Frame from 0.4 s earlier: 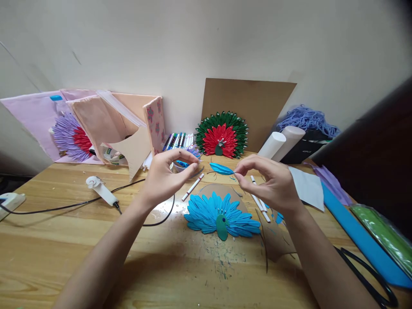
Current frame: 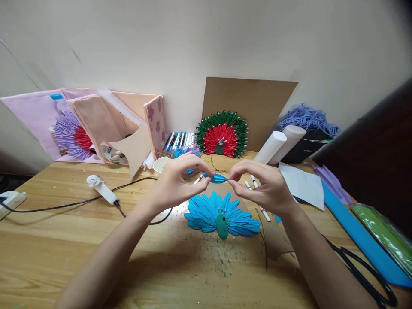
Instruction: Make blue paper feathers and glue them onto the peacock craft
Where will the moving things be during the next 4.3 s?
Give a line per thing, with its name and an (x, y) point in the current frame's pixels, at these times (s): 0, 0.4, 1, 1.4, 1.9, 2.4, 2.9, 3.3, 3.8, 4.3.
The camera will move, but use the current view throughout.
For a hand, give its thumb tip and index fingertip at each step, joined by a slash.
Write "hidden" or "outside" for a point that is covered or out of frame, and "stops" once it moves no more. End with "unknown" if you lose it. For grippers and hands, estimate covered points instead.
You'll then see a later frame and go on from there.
left hand: (208, 178)/(215, 176) (208, 180)/(212, 180) (213, 184)/(215, 181) (214, 183)/(218, 180) (211, 183)/(215, 185) (206, 182)/(210, 184) (197, 175)/(201, 178) (201, 177)/(205, 173) (201, 177)/(204, 178) (200, 173)/(200, 170)

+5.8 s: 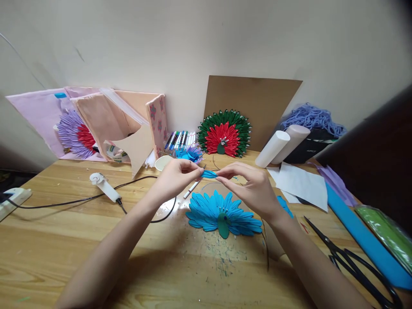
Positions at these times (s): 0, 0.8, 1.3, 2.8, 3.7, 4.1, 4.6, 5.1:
blue paper feather: (209, 174) (198, 179) (192, 190) (191, 186) (190, 187) (192, 188) (192, 191) (192, 184)
left hand: (204, 170)/(204, 179) (191, 175)/(188, 185) (186, 191)/(192, 190) (178, 187)/(180, 184) (175, 186)/(175, 186) (187, 190)/(189, 189) (183, 191)/(186, 192) (171, 184)/(174, 182)
right hand: (220, 178)/(217, 176) (211, 184)/(211, 185) (204, 194)/(202, 195) (207, 189)/(206, 192) (207, 191)/(205, 194) (207, 192)/(206, 194) (205, 193)/(203, 196) (208, 189)/(207, 190)

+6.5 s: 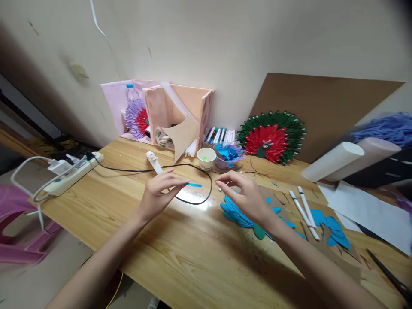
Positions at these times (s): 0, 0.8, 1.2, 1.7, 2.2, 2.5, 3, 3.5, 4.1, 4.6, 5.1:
blue paper feather: (194, 185) (150, 187) (137, 181) (129, 181) (131, 182) (131, 183) (130, 182) (122, 179) (148, 181) (230, 181) (249, 182)
white hot glue gun: (155, 163) (155, 163) (155, 162) (154, 177) (154, 177) (154, 177) (154, 178) (152, 162) stops
left hand: (182, 187)/(189, 183) (145, 187)/(151, 189) (132, 182)/(137, 183) (123, 182)/(127, 183) (126, 183)/(130, 184) (127, 183)/(130, 184) (126, 182)/(128, 183) (116, 181)/(120, 179) (142, 186)/(142, 187) (225, 181)/(225, 178) (246, 177)/(245, 180)
right hand: (218, 184)/(215, 185) (152, 183)/(156, 191) (152, 171)/(157, 165) (152, 185)/(157, 191) (153, 185)/(162, 191) (153, 185)/(163, 191) (154, 186)/(162, 193) (149, 170)/(152, 176) (177, 173)/(176, 167) (286, 189)/(282, 191) (288, 196)/(280, 196)

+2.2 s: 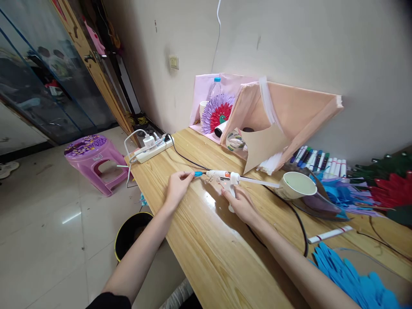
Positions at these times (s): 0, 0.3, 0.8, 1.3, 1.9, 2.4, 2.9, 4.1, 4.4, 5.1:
blue paper feather: (198, 174) (198, 175) (198, 173) (193, 168) (224, 184) (365, 244) (405, 264) (333, 242) stops
white hot glue gun: (225, 179) (224, 180) (224, 180) (225, 163) (219, 162) stops
left hand: (196, 173)/(196, 174) (196, 174)/(196, 175) (196, 173)/(195, 174) (190, 169)/(189, 167) (218, 187)/(215, 186) (357, 241)/(350, 234) (403, 255)/(392, 254) (331, 228)/(331, 232) (331, 229)/(331, 233) (331, 232)/(328, 232)
right hand: (223, 188)/(230, 198) (223, 188)/(231, 198) (223, 189)/(228, 200) (221, 170)/(219, 177) (257, 188)/(254, 179) outside outside (342, 267)/(339, 269) (347, 273)/(346, 275) (344, 271)/(343, 272)

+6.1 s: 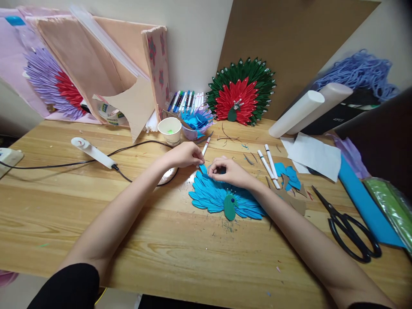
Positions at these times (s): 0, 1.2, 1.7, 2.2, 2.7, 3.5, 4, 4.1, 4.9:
left hand: (202, 163)/(203, 164) (201, 166)/(203, 165) (206, 167)/(206, 167) (206, 169)/(206, 168) (206, 170)/(207, 168) (208, 170)/(209, 169) (205, 168)/(207, 168) (205, 168)/(207, 168) (208, 170)/(208, 169)
right hand: (210, 176)/(210, 178) (214, 174)/(211, 173) (213, 171)/(212, 172) (214, 171)/(213, 172) (213, 172)/(213, 173) (215, 172)/(215, 175) (215, 173)/(210, 172) (214, 174)/(210, 173) (215, 167)/(211, 167)

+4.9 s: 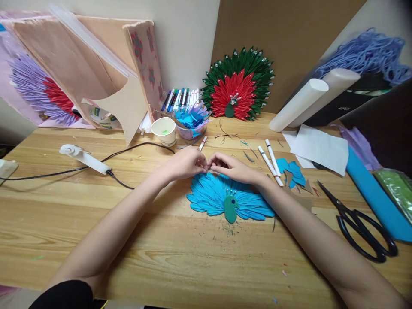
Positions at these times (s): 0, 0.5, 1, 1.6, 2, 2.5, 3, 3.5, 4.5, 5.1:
left hand: (206, 171)/(205, 170) (211, 176)/(209, 174) (211, 179)/(210, 177) (208, 180)/(211, 178) (208, 181)/(211, 178) (207, 182)/(210, 178) (207, 182)/(210, 179) (200, 168)/(199, 168) stops
right hand: (212, 168)/(209, 167) (215, 165)/(211, 166) (214, 169)/(210, 171) (216, 175)/(213, 175) (218, 177)/(215, 177) (215, 181)/(212, 178) (217, 178)/(211, 175) (213, 176)/(208, 175) stops

